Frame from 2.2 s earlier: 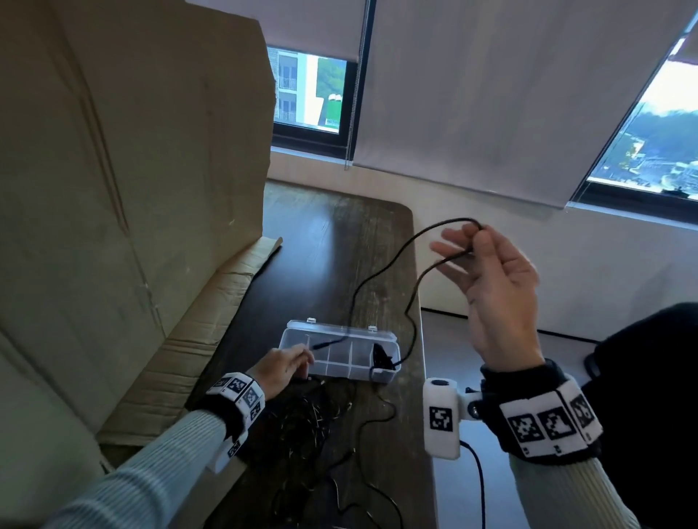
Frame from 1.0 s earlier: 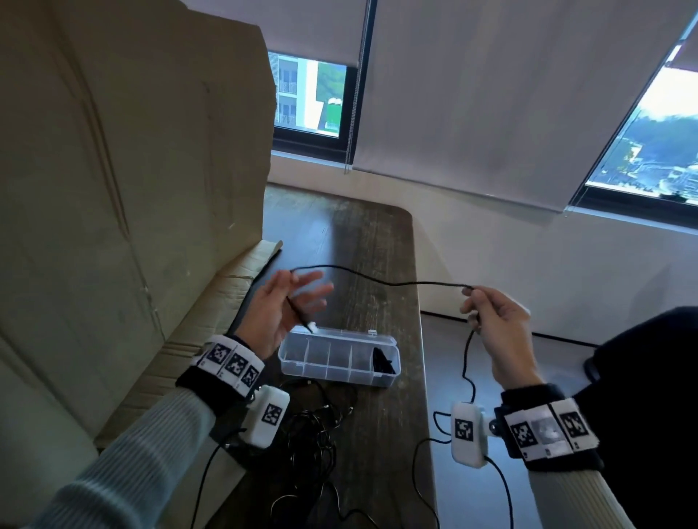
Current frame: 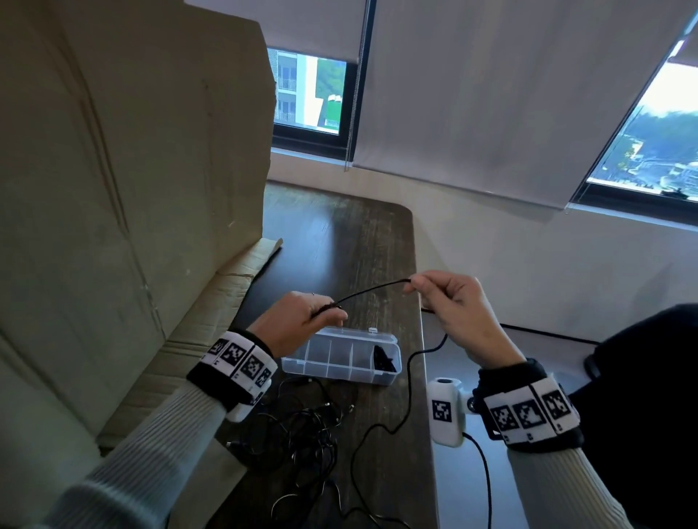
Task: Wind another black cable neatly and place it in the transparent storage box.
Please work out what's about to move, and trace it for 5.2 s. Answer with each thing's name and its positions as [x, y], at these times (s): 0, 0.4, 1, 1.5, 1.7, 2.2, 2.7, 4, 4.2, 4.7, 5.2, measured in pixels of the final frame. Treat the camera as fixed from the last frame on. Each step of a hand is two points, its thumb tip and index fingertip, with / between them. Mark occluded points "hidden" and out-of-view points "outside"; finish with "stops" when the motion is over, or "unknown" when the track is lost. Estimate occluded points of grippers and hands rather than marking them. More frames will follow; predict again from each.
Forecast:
black cable: [376, 287] [352, 269] [327, 341] [362, 291] [331, 280] [329, 342] [348, 302] [325, 290] [328, 288] [345, 350] [349, 332]
left hand: [350, 311]/[339, 324] [312, 253]/[338, 264] [331, 283]/[340, 300] [346, 287]/[352, 316] [322, 259]/[348, 267] [335, 273]/[345, 294] [351, 288]/[357, 314] [327, 265]/[348, 280] [315, 255]/[344, 266] [356, 301]/[352, 325] [365, 330]/[362, 351]
right hand: [418, 277]/[404, 288] [408, 293]/[397, 297] [346, 346]/[334, 355] [382, 304]/[386, 309] [385, 310]/[373, 309] [348, 357]/[334, 366] [379, 305]/[381, 316] [381, 313]/[378, 316] [362, 329]/[351, 331] [351, 355]/[343, 364] [373, 322]/[388, 318]

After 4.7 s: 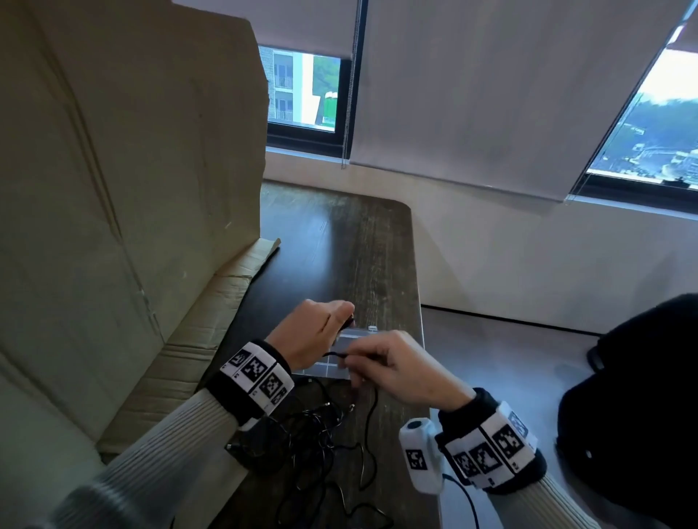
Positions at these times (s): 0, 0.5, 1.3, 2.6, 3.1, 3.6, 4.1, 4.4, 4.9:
black cable: [340, 351] [345, 333] [330, 349] [360, 337] [356, 321] [370, 353] [365, 313] [349, 358] [346, 339]
left hand: [350, 302]/[348, 325] [361, 330]/[358, 351] [337, 298]/[337, 318] [354, 309]/[348, 344] [340, 288]/[330, 323] [368, 321]/[346, 340] [351, 283]/[335, 319] [357, 330]/[332, 350] [352, 317]/[345, 348]
right hand: [347, 357]/[338, 366] [369, 322]/[384, 318] [352, 352]/[347, 365] [365, 323]/[356, 330] [354, 343]/[342, 352] [370, 328]/[367, 333] [361, 347]/[340, 349] [353, 364]/[343, 362] [378, 317]/[372, 321]

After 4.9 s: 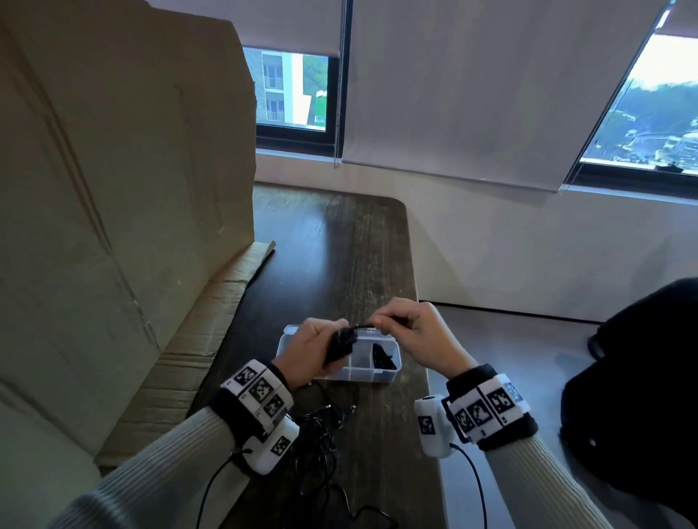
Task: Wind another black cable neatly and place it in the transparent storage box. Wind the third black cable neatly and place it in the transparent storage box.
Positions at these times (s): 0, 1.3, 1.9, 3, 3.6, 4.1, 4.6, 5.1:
black cable: [341, 342] [344, 308] [367, 300] [355, 348] [356, 353] [349, 352] [359, 361] [359, 361]
black cable: hidden hidden hidden hidden hidden hidden [306, 438] [326, 390]
left hand: [347, 319]/[341, 351] [332, 292]/[341, 323] [351, 302]/[355, 319] [232, 418]/[231, 404] [233, 423]/[232, 409] [232, 424]/[233, 413] [282, 428]/[288, 408] [287, 416]/[292, 420]
right hand: [373, 318]/[368, 323] [361, 308]/[344, 306] [367, 304]/[367, 296] [367, 352]/[364, 357] [365, 353]/[367, 357] [351, 354]/[349, 351] [315, 437]/[319, 443] [340, 349]/[330, 355]

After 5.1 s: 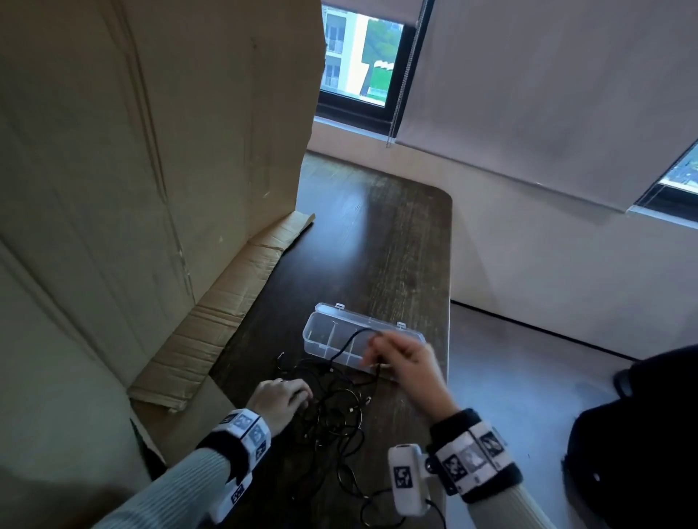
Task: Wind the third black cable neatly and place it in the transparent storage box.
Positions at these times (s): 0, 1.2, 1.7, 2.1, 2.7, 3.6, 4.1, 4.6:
black cable: [351, 376] [423, 339] [441, 346] [552, 332] [419, 373] [455, 312] [375, 380] [396, 291]
left hand: [306, 391]/[310, 396] [356, 339]/[359, 350] [383, 341]/[387, 355] [352, 372]/[343, 385] [408, 340]/[404, 344] [328, 316]/[326, 340] [347, 311]/[352, 330] [348, 290]/[351, 305]
right hand: [375, 342]/[365, 345] [480, 311]/[490, 290] [449, 323]/[449, 348] [692, 292]/[673, 321] [410, 339]/[413, 350] [500, 332]/[481, 333] [394, 360]/[402, 331] [424, 301]/[411, 310]

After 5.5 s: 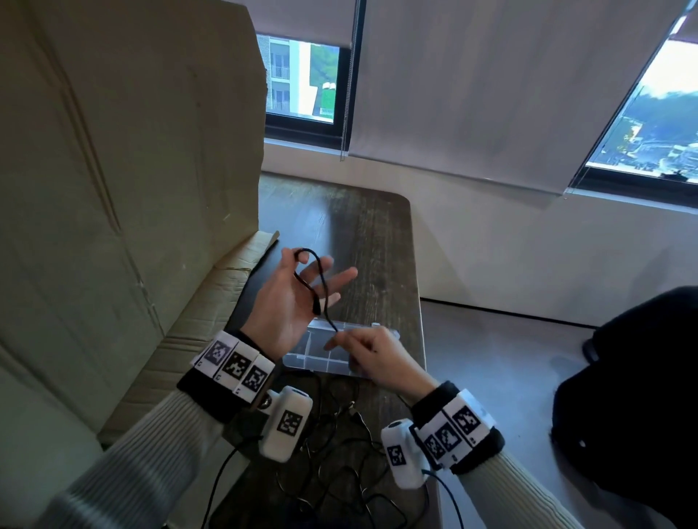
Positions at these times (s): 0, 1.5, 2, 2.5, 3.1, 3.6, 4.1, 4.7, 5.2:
black cable: [321, 286] [314, 298] [364, 338] [329, 304] [338, 325] [312, 311] [309, 299] [324, 314] [312, 298]
left hand: [286, 245]/[307, 265] [308, 252]/[331, 267] [368, 316]/[352, 350] [331, 271]/[355, 278] [344, 306]/[338, 341] [316, 277]/[337, 290] [319, 274]/[329, 298] [330, 288]/[348, 302] [323, 277]/[332, 294]
right hand: [337, 333]/[327, 349] [335, 344]/[332, 373] [368, 310]/[362, 326] [379, 317]/[374, 325] [347, 336]/[339, 342] [374, 330]/[367, 342] [331, 387]/[323, 404] [376, 324]/[373, 327] [331, 375]/[324, 387]

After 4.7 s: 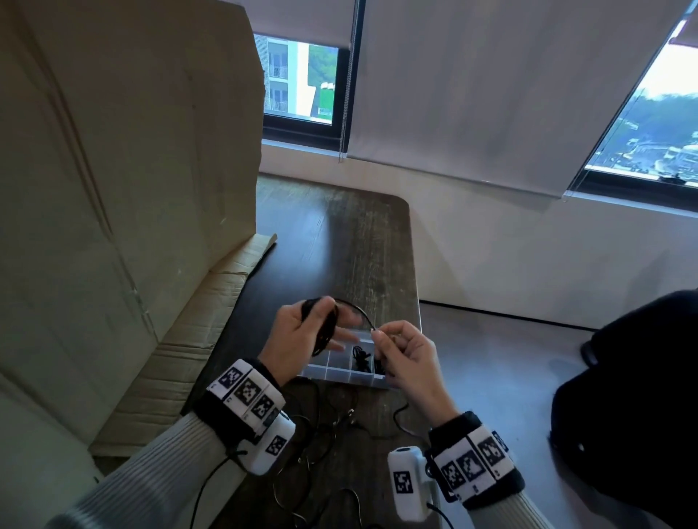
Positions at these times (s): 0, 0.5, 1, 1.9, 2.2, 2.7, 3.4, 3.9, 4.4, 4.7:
black cable: [323, 325] [311, 308] [347, 342] [330, 313] [352, 347] [309, 316] [357, 365] [348, 360] [362, 368] [362, 366]
left hand: [330, 299]/[348, 313] [322, 287]/[331, 305] [367, 351]/[360, 364] [343, 310]/[338, 305] [372, 366]/[364, 360] [313, 286]/[333, 294] [358, 324]/[369, 372] [346, 319]/[358, 353] [357, 331]/[362, 351] [359, 333]/[371, 359]
right hand: [376, 335]/[374, 338] [330, 389]/[323, 402] [364, 336]/[366, 334] [333, 393]/[323, 394] [372, 327]/[365, 325] [375, 345]/[372, 351] [357, 354]/[349, 357] [356, 355]/[348, 351] [361, 375]/[355, 351] [358, 372]/[355, 350]

